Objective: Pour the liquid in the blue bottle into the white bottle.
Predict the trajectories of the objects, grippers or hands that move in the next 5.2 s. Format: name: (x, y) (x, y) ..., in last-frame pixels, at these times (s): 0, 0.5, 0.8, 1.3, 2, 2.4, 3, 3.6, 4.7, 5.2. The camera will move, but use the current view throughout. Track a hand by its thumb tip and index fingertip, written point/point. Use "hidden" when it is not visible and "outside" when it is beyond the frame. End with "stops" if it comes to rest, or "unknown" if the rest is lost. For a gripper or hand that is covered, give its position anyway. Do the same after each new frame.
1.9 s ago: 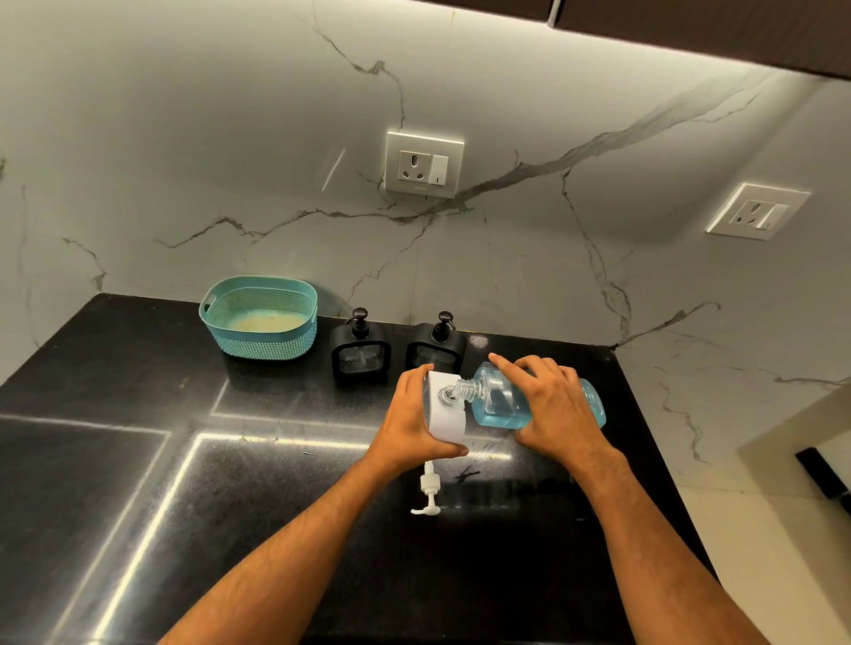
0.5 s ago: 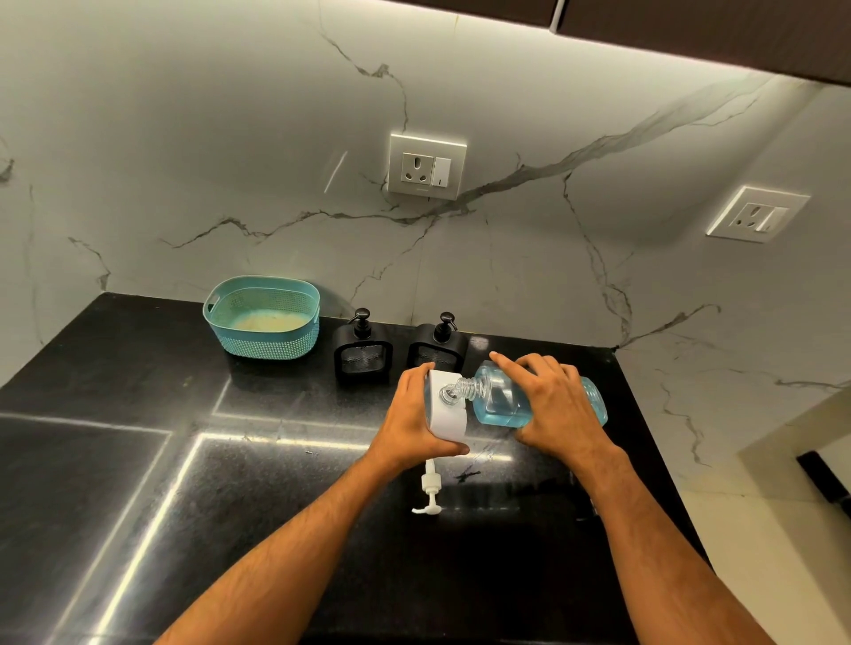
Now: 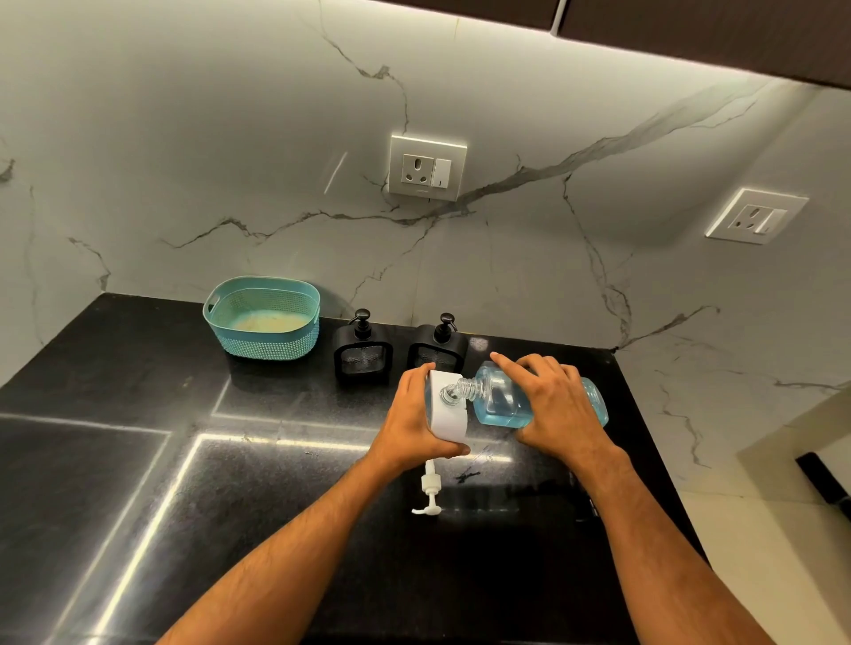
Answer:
clear bottle of blue liquid: (525, 400) (527, 400) (527, 399) (526, 398) (517, 400) (503, 400) (501, 401) (517, 395) (547, 341) (543, 331)
white dispenser bottle: (448, 410) (448, 409) (448, 410) (450, 409) (448, 407) (448, 402) (448, 403) (446, 397) (449, 381) (446, 378)
left hand: (468, 448)/(433, 368) (470, 448)/(435, 368) (470, 448)/(434, 368) (471, 447)/(436, 367) (470, 445)/(435, 365) (471, 441)/(435, 362) (471, 441)/(437, 362) (473, 437)/(435, 357) (479, 417)/(438, 345) (478, 412)/(436, 341)
right hand: (508, 428)/(502, 351) (507, 429)/(502, 351) (507, 428)/(502, 350) (508, 427)/(503, 349) (506, 431)/(500, 352) (502, 437)/(500, 355) (497, 438)/(501, 360) (485, 417)/(524, 357) (520, 332)/(574, 330) (513, 316)/(569, 323)

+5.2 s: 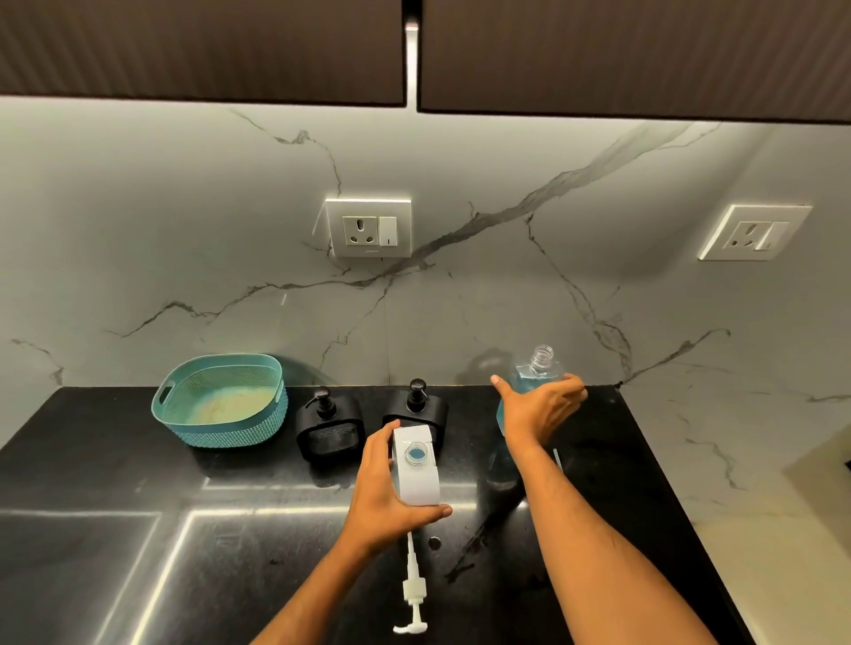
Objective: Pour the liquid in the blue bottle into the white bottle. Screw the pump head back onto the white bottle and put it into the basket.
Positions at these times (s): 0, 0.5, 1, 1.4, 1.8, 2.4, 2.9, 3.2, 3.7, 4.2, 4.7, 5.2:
white dispenser bottle: (416, 467) (413, 466) (417, 464) (419, 464) (418, 464) (408, 488) (391, 531) (375, 545) (357, 554) (369, 550) (374, 554) (371, 559)
white pump head: (415, 590) (415, 590) (415, 590) (415, 590) (415, 590) (415, 590) (415, 590) (415, 590) (411, 581) (446, 516) (415, 516) (371, 521)
left hand: (455, 508)/(403, 420) (450, 506)/(401, 422) (453, 505)/(404, 420) (454, 504)/(406, 419) (454, 504)/(406, 418) (447, 533)/(395, 440) (431, 584)/(375, 478) (412, 599)/(357, 492) (394, 609)/(342, 502) (405, 608)/(355, 500) (412, 610)/(360, 503) (408, 616)/(361, 507)
right hand: (492, 375)/(557, 376) (489, 378)/(555, 380) (499, 405)/(557, 385) (498, 400)/(554, 387) (496, 402)/(558, 388) (496, 438)/(556, 420) (471, 497)/(494, 483) (427, 552)/(440, 544) (395, 591)/(419, 567) (430, 530)/(445, 519) (393, 535)/(408, 499) (361, 547)/(362, 513)

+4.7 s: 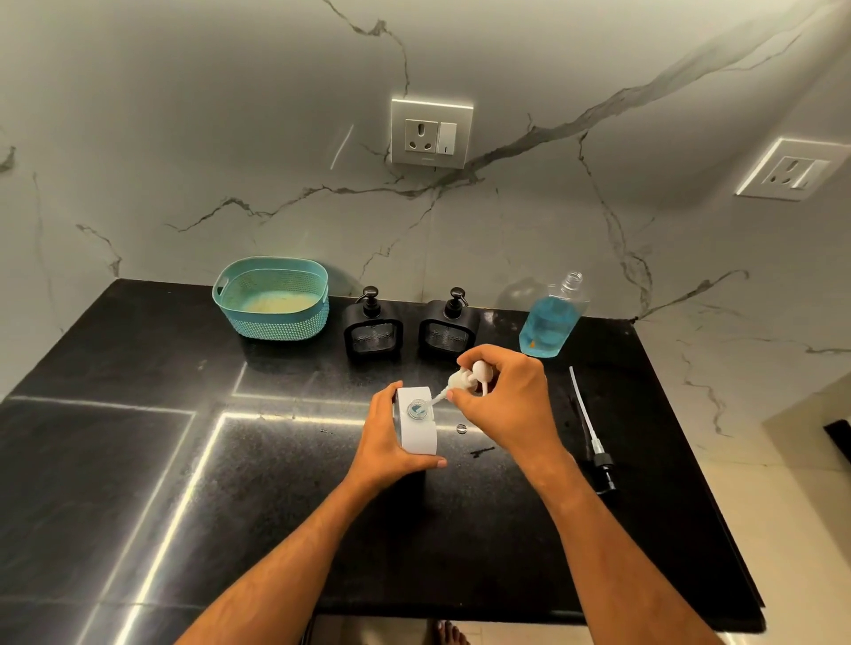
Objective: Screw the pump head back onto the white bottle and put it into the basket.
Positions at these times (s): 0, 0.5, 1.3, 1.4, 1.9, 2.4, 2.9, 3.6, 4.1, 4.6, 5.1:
white pump head: (464, 382) (420, 391) (414, 410) (417, 409) (417, 409) (417, 410) (417, 404) stops
left hand: (450, 462)/(404, 384) (446, 467)/(404, 388) (443, 467)/(405, 388) (443, 467)/(406, 389) (442, 469)/(405, 388) (442, 467)/(406, 387) (442, 468)/(407, 388) (442, 463)/(413, 387) (439, 465)/(412, 388) (438, 459)/(408, 389) (436, 453)/(407, 389)
right hand: (447, 392)/(461, 365) (413, 407)/(415, 380) (398, 433)/(417, 396) (412, 428)/(418, 382) (412, 428)/(436, 361) (413, 425)/(418, 388) (403, 423)/(414, 397) (403, 419)/(418, 403) (408, 422)/(409, 392) (402, 421)/(410, 387) (399, 419)/(408, 386)

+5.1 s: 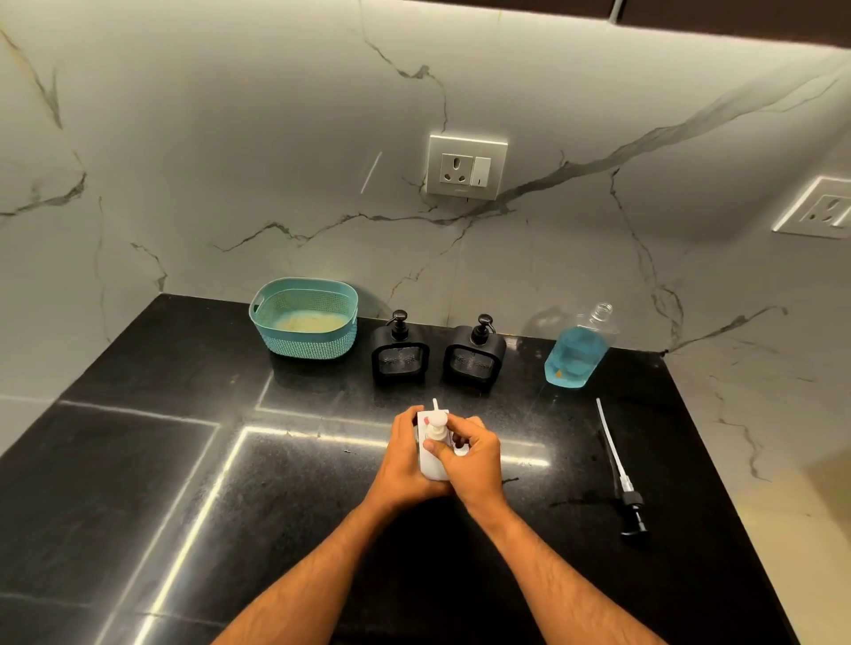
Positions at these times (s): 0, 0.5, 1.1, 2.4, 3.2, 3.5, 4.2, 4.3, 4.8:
white dispenser bottle: (433, 448) (401, 423) (334, 336) (328, 301) (330, 309) (329, 308) (336, 309) stops
white pump head: (437, 427) (403, 405) (337, 314) (333, 284) (332, 294) stops
left hand: (459, 480)/(433, 414) (423, 455)/(387, 386) (362, 373)/(334, 302) (344, 324)/(318, 302) (335, 329)/(326, 312) (338, 328)/(327, 312) (357, 318)/(326, 285) (369, 322)/(339, 286) (462, 368)/(435, 327)
right hand: (424, 444)/(435, 411) (384, 442)/(405, 379) (327, 361)/(340, 299) (322, 318)/(333, 292) (323, 322)/(338, 300) (326, 321)/(337, 299) (353, 311)/(360, 277) (367, 315)/(374, 278) (458, 366)/(466, 329)

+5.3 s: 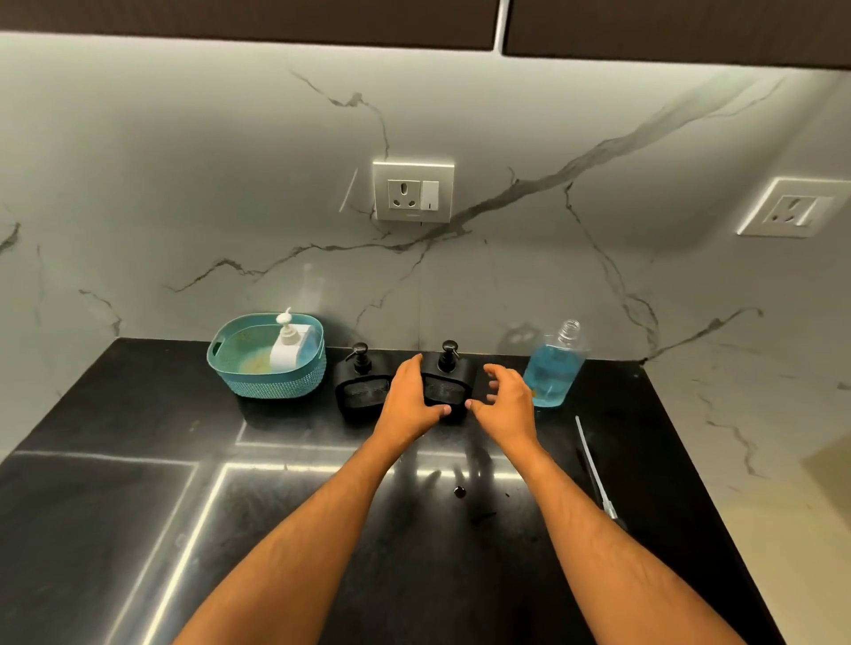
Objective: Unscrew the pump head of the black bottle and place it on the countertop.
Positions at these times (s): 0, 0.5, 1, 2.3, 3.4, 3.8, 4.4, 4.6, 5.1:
black dispenser bottle: (447, 384) (449, 379) (453, 382) (449, 449) (450, 438) (448, 436) (445, 436) (447, 437) (453, 442)
black pump head: (448, 356) (449, 356) (454, 359) (464, 417) (463, 408) (463, 404) (459, 404) (461, 404) (470, 406)
left hand: (451, 412)/(427, 365) (450, 394)/(430, 354) (455, 394)/(430, 353) (459, 451)/(451, 420) (465, 440)/(453, 408) (461, 438)/(450, 406) (456, 436)/(446, 404) (459, 439)/(448, 405) (470, 443)/(454, 409)
right hand: (466, 407)/(484, 369) (457, 394)/(473, 358) (463, 398)/(474, 366) (433, 427)/(468, 414) (440, 414)/(474, 367) (434, 407)/(474, 348) (440, 413)/(462, 346) (446, 413)/(456, 381) (452, 409)/(465, 391)

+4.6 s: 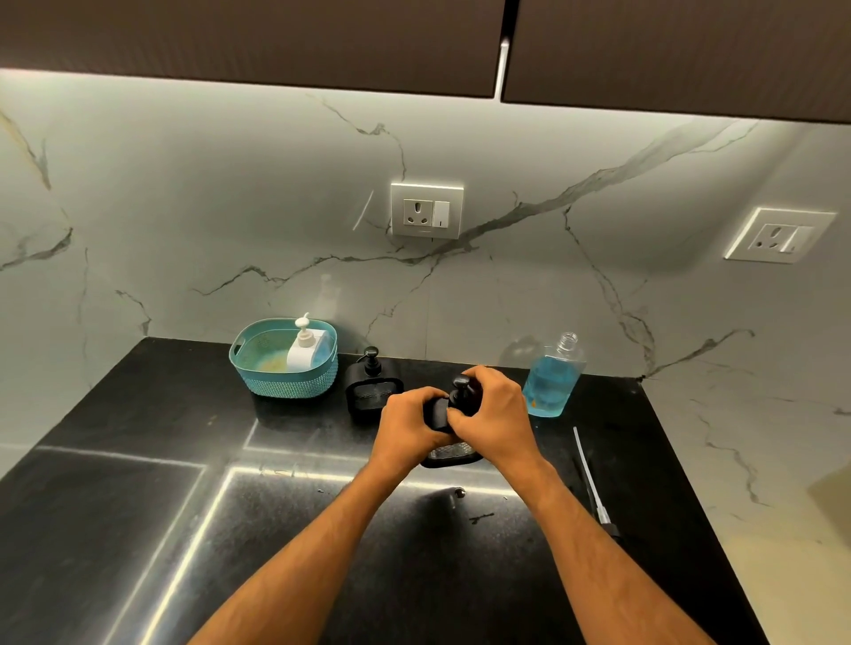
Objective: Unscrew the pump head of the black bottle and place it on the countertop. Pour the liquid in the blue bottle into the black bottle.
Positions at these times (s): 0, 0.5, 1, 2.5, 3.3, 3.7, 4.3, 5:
black dispenser bottle: (449, 434) (455, 438) (452, 439) (451, 452) (456, 445) (460, 439) (462, 422) (465, 411)
black pump head: (463, 392) (471, 393) (502, 375) (543, 499) (552, 504) stops
left hand: (461, 435)/(452, 403) (470, 439)/(456, 407) (462, 441)/(444, 406) (465, 447)/(431, 437) (477, 470)/(437, 407) (479, 486)/(454, 400) (485, 464)/(455, 383) (487, 449)/(460, 374)
right hand: (449, 408)/(460, 379) (455, 404)/(467, 388) (481, 376)/(495, 358) (525, 507)/(547, 484) (448, 481)/(477, 406) (459, 477)/(478, 403) (541, 403)/(589, 374) (542, 390)/(571, 358)

